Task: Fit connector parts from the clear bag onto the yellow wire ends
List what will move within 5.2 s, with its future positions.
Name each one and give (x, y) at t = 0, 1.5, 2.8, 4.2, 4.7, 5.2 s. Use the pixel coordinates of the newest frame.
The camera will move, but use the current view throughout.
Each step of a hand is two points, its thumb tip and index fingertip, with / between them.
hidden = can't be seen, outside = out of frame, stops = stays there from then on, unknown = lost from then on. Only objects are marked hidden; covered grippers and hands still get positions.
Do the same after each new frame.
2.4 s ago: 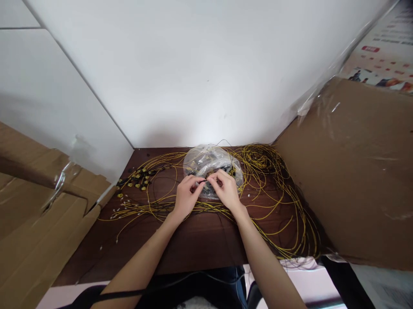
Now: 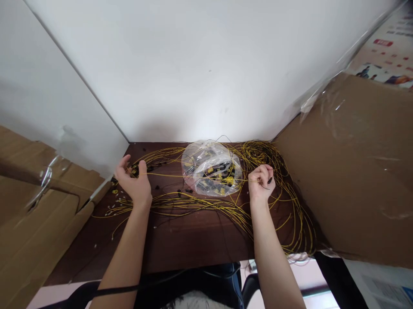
yellow wire with thin dark end: (200, 178) (210, 175) (207, 177) (212, 168) (206, 175) (210, 173)
right hand: (271, 171)/(275, 171) (214, 174)/(214, 176) (212, 175)/(209, 178) (231, 168)/(230, 161) (213, 174)/(208, 173) (222, 168)/(220, 167)

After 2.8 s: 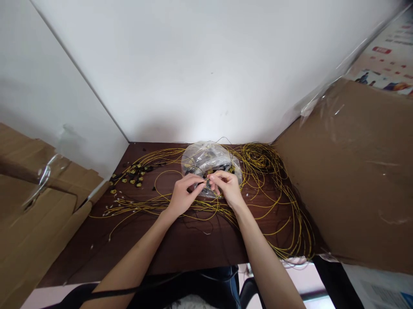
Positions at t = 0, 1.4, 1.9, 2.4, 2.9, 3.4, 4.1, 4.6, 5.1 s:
yellow wire with thin dark end: (207, 179) (212, 170) (205, 176) (210, 175) (207, 178) (209, 176) (207, 178) (217, 174) (219, 174)
left hand: (205, 185)/(208, 185) (195, 177)/(199, 176) (199, 181)/(204, 178) (199, 181)/(204, 178) (199, 181)/(202, 178) (199, 182)/(203, 179) (199, 181)/(202, 173) (199, 185)/(202, 186) (188, 184)/(194, 175)
right hand: (211, 177)/(209, 179) (231, 170)/(230, 162) (213, 176)/(208, 174) (222, 170)/(219, 169) (213, 175)/(213, 176) (221, 171)/(219, 171) (215, 175)/(213, 176) (247, 164)/(247, 165) (268, 165)/(263, 173)

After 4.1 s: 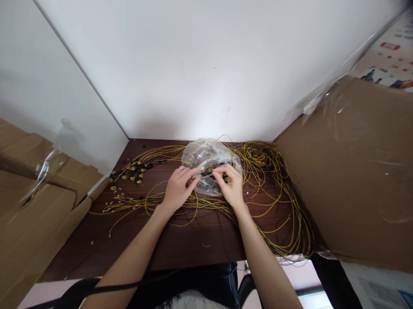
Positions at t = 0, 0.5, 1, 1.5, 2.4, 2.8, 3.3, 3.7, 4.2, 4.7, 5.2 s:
yellow wire with thin dark end: (207, 175) (218, 171) (220, 171) (218, 167) (212, 165) (208, 177) (211, 178) (212, 174) (206, 177) stops
small black connector sleeve: hidden hidden (263, 168) (266, 170) hidden hidden (203, 180) stops
left hand: (199, 179)/(202, 171) (199, 182)/(202, 184) (188, 181)/(195, 172) (180, 168)/(181, 160) (172, 162)/(177, 159) (193, 175)/(201, 164) (205, 183)/(208, 180) stops
right hand: (216, 173)/(213, 174) (249, 162)/(248, 164) (270, 163)/(264, 171) (271, 165)/(267, 172) (256, 161)/(255, 165) (211, 178)/(210, 179) (213, 178)/(212, 179) (218, 173)/(217, 176) (209, 179)/(207, 175) (214, 174)/(212, 172) (210, 177)/(209, 178)

